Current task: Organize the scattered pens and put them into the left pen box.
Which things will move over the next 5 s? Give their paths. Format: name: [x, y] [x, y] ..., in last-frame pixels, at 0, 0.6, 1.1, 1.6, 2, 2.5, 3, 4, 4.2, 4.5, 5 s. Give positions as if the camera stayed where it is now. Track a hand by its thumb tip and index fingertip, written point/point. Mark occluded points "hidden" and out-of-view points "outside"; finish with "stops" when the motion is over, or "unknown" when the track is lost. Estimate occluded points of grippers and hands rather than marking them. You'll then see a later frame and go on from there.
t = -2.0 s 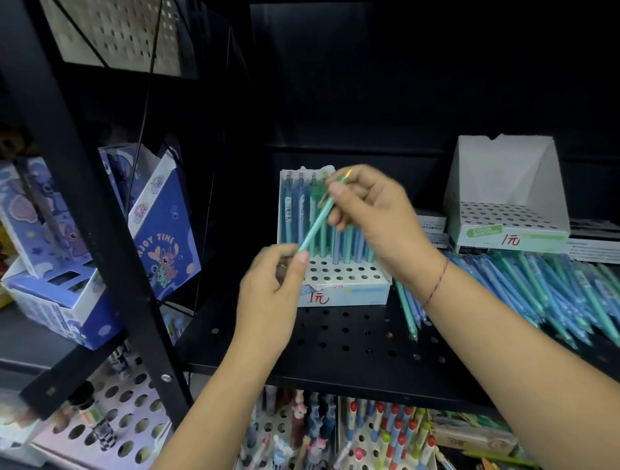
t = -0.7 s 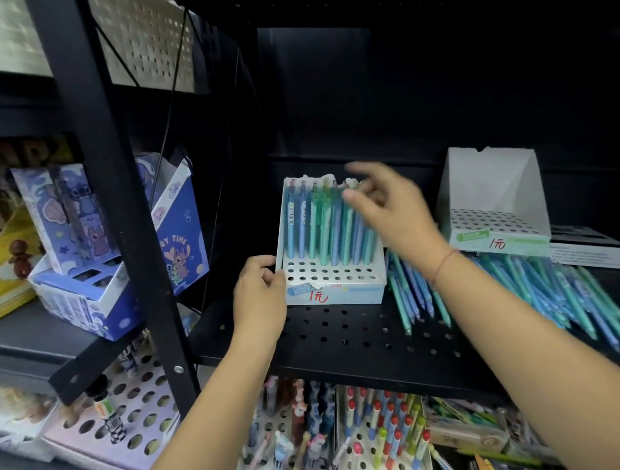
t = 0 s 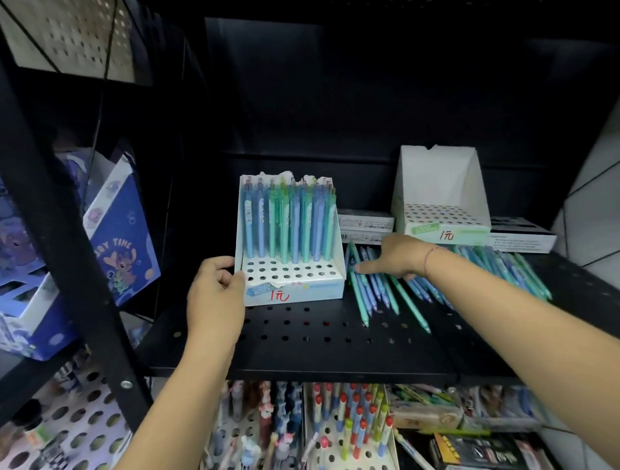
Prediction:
bunch of blue and green pens: [378, 283] [382, 279] [385, 277] [386, 228] [414, 245] [422, 228] [298, 225] [214, 223] [221, 222] [231, 223] [240, 227]
light blue pen: hidden hidden hidden hidden hidden [435, 231] [314, 222] [274, 216] [274, 222] [275, 225] hidden
blue pen: hidden hidden hidden hidden hidden hidden hidden hidden hidden [242, 224] [257, 226]
blue pen: hidden hidden hidden hidden hidden hidden hidden [206, 224] [214, 223] [222, 225] [231, 227]
left hand: [236, 267]/[235, 255] [236, 266]/[237, 256] [236, 266]/[237, 257] [236, 268]/[236, 257] [237, 267]/[238, 257] [244, 264]/[242, 252] [305, 244]/[319, 254] [230, 244]/[244, 251] [234, 246]/[247, 254] [244, 246]/[252, 260] [257, 251]/[264, 254]
right hand: [352, 266]/[390, 271] [358, 275]/[379, 262] [360, 280]/[375, 268] [365, 221]/[375, 225] [393, 233]/[396, 234] [397, 220]/[402, 230] [268, 214]/[282, 230] [267, 189]/[269, 166] [264, 197]/[269, 169] [272, 193]/[279, 186] [255, 193]/[251, 184]

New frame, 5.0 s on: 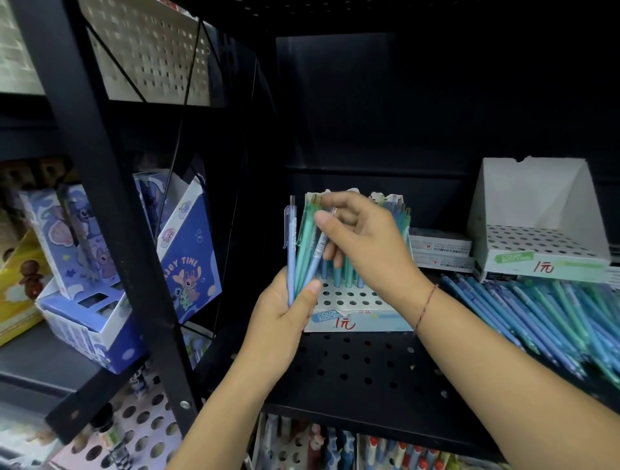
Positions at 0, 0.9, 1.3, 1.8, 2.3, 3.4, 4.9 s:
bunch of blue and green pens: [302, 252] [272, 245] [291, 246] [264, 246] [270, 246] hidden hidden
blue pen: [319, 250] [331, 245] [326, 250] [326, 250] hidden hidden hidden
green pen: hidden [283, 238] [304, 240] [325, 224] [328, 238] hidden hidden
green pen: hidden hidden hidden [270, 236] [273, 241] [340, 231] [314, 252]
blue pen: [292, 250] [262, 245] [279, 245] [259, 246] [265, 246] [257, 246] [316, 250]
left hand: [318, 277]/[324, 280] [280, 266]/[299, 269] [295, 270]/[314, 275] [276, 265]/[297, 268] [279, 267]/[299, 267] [273, 265]/[293, 268] [314, 279]/[306, 269]
right hand: [318, 215]/[315, 205] [338, 208]/[336, 195] [333, 203]/[327, 190] [356, 188]/[352, 184] [334, 206]/[336, 189] [359, 187]/[351, 175] [337, 200]/[325, 202]

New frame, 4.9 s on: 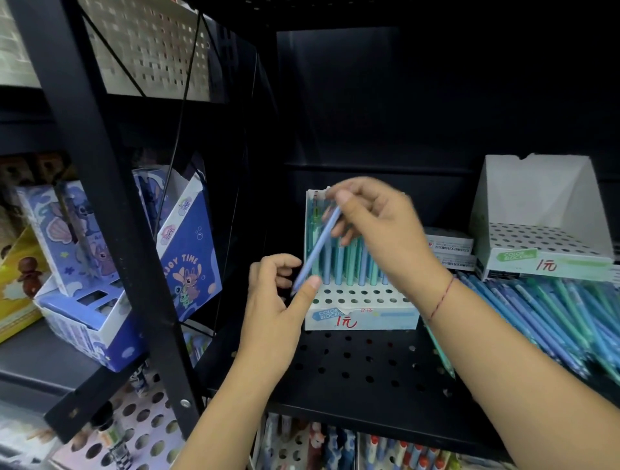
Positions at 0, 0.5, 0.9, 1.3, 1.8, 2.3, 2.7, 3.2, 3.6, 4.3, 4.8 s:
blue pen: [318, 247] [332, 254] [329, 250] [327, 250] [327, 250] [327, 250] [327, 250] [327, 250] [327, 250] hidden hidden
bunch of blue and green pens: hidden hidden hidden [467, 316] [479, 319] [447, 322] [465, 327] [473, 330] [472, 304] [306, 240] [297, 247]
green pen: hidden hidden hidden hidden hidden hidden hidden hidden hidden [375, 211] [355, 241]
green pen: hidden hidden hidden hidden hidden hidden hidden hidden hidden [295, 240] [286, 250]
left hand: [315, 277]/[307, 266] [318, 294]/[305, 259] [319, 293]/[306, 258] [318, 292]/[302, 257] [317, 294]/[303, 260] [316, 294]/[302, 260] [318, 293]/[302, 260] [318, 293]/[303, 258] [317, 272]/[306, 243] [316, 270]/[334, 276] [304, 276]/[324, 281]
right hand: [339, 197]/[327, 198] [330, 214]/[333, 203] [330, 210]/[324, 199] [471, 309]/[480, 299] [478, 314]/[509, 313] [416, 319]/[463, 316] [439, 333]/[479, 322] [449, 336]/[484, 325] [448, 294]/[496, 307] [348, 206]/[366, 160] [337, 235]/[369, 159]

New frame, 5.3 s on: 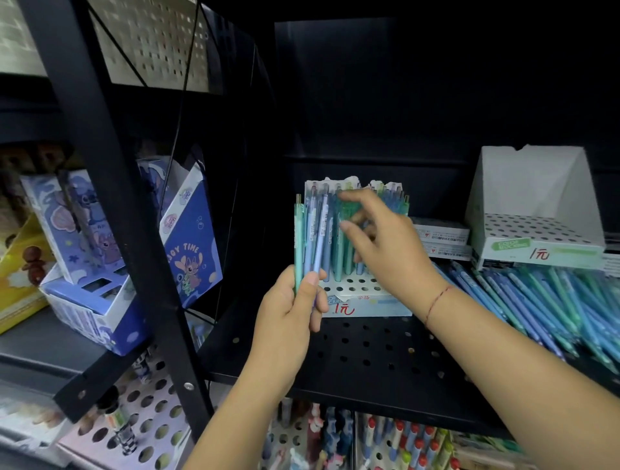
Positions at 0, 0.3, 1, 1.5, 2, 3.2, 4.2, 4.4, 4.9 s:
bunch of blue and green pens: [312, 240] [321, 244] [313, 242] [324, 248] hidden hidden hidden hidden hidden
blue pen: [328, 237] [336, 242] [357, 239] [355, 241] stops
blue pen: hidden hidden [319, 239] [333, 243] [380, 228] hidden [365, 243] stops
green pen: [298, 242] [312, 244] [307, 244] [321, 251] [309, 246] [339, 255] [383, 238] [381, 239] [392, 248]
left hand: [313, 270]/[332, 277] [320, 273]/[339, 286] [316, 275]/[336, 279] [324, 280]/[345, 282] [315, 274]/[337, 274] [335, 286]/[351, 282] [314, 280]/[302, 254] [313, 278]/[301, 256] [298, 275]/[296, 265]
right hand: [343, 219]/[337, 193] [340, 216]/[337, 200] [357, 212]/[360, 186] [346, 213]/[341, 205] [394, 184]/[386, 183] [351, 214]/[340, 214] [388, 194]/[392, 195] [392, 190]/[393, 202] [413, 265]/[423, 271]

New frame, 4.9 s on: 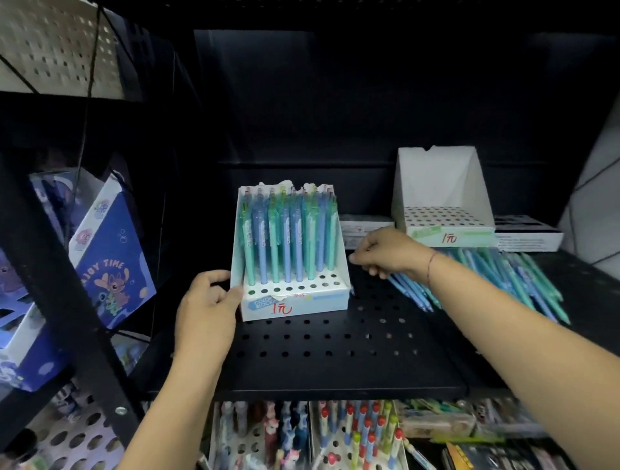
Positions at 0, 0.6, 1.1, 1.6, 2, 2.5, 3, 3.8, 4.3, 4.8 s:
bunch of blue pens: [412, 289] [408, 286] [403, 283] [401, 284] [403, 265] [338, 218] [308, 253] [252, 248] [260, 250] [262, 251]
light blue pen: hidden hidden hidden hidden hidden [348, 185] [311, 229] [361, 193] [337, 221] [341, 224]
left hand: [238, 280]/[235, 271] [243, 279]/[244, 281] [248, 279]/[248, 280] [251, 282]/[247, 291] [261, 274]/[251, 287] [343, 277]/[339, 254] [320, 285]/[322, 261] [267, 263]/[281, 273] [270, 266]/[286, 275] [271, 269]/[285, 282]
right hand: [349, 259]/[357, 263] [363, 284]/[372, 277] [364, 285]/[388, 270] [368, 288]/[390, 273] [380, 255]/[392, 260] [323, 226]/[316, 237] [297, 265]/[285, 252] [334, 220]/[340, 227] [330, 227]/[338, 220] [335, 229]/[356, 162]

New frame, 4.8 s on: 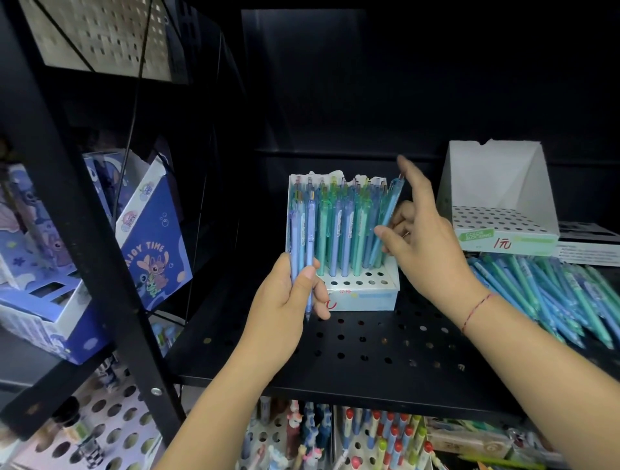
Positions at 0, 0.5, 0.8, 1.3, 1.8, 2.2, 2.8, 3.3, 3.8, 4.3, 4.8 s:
bunch of blue pens: [302, 244] [307, 247] [312, 249] [330, 248] [315, 251] [326, 251] hidden hidden hidden hidden hidden
light blue pen: [386, 221] [380, 229] [374, 236] [374, 236] [374, 236] [374, 236] hidden hidden hidden hidden hidden
blue pen: hidden hidden [321, 246] [348, 250] [402, 224] [388, 236] [388, 236] hidden hidden hidden hidden
light blue pen: hidden hidden hidden hidden [315, 249] [329, 249] [407, 220] [398, 233] [391, 244] stops
blue pen: hidden hidden hidden hidden hidden hidden [312, 252] [312, 254] [326, 256] [394, 225] [396, 238]
left hand: [308, 263]/[322, 278] [312, 265]/[325, 278] [318, 268]/[330, 281] [329, 277]/[345, 279] [320, 275]/[335, 276] [326, 278]/[345, 279] [319, 271]/[339, 270] [319, 273]/[339, 272] [328, 280]/[350, 280] [326, 271]/[324, 259] [314, 280]/[286, 239]
right hand: [377, 226]/[407, 153] [370, 237]/[391, 163] [369, 227]/[380, 174] [352, 233]/[354, 193] [403, 208]/[420, 166] [391, 214]/[392, 183] [424, 191]/[420, 176] [397, 212]/[415, 166] [382, 216]/[383, 190] [427, 189]/[416, 186] [410, 200]/[403, 191]

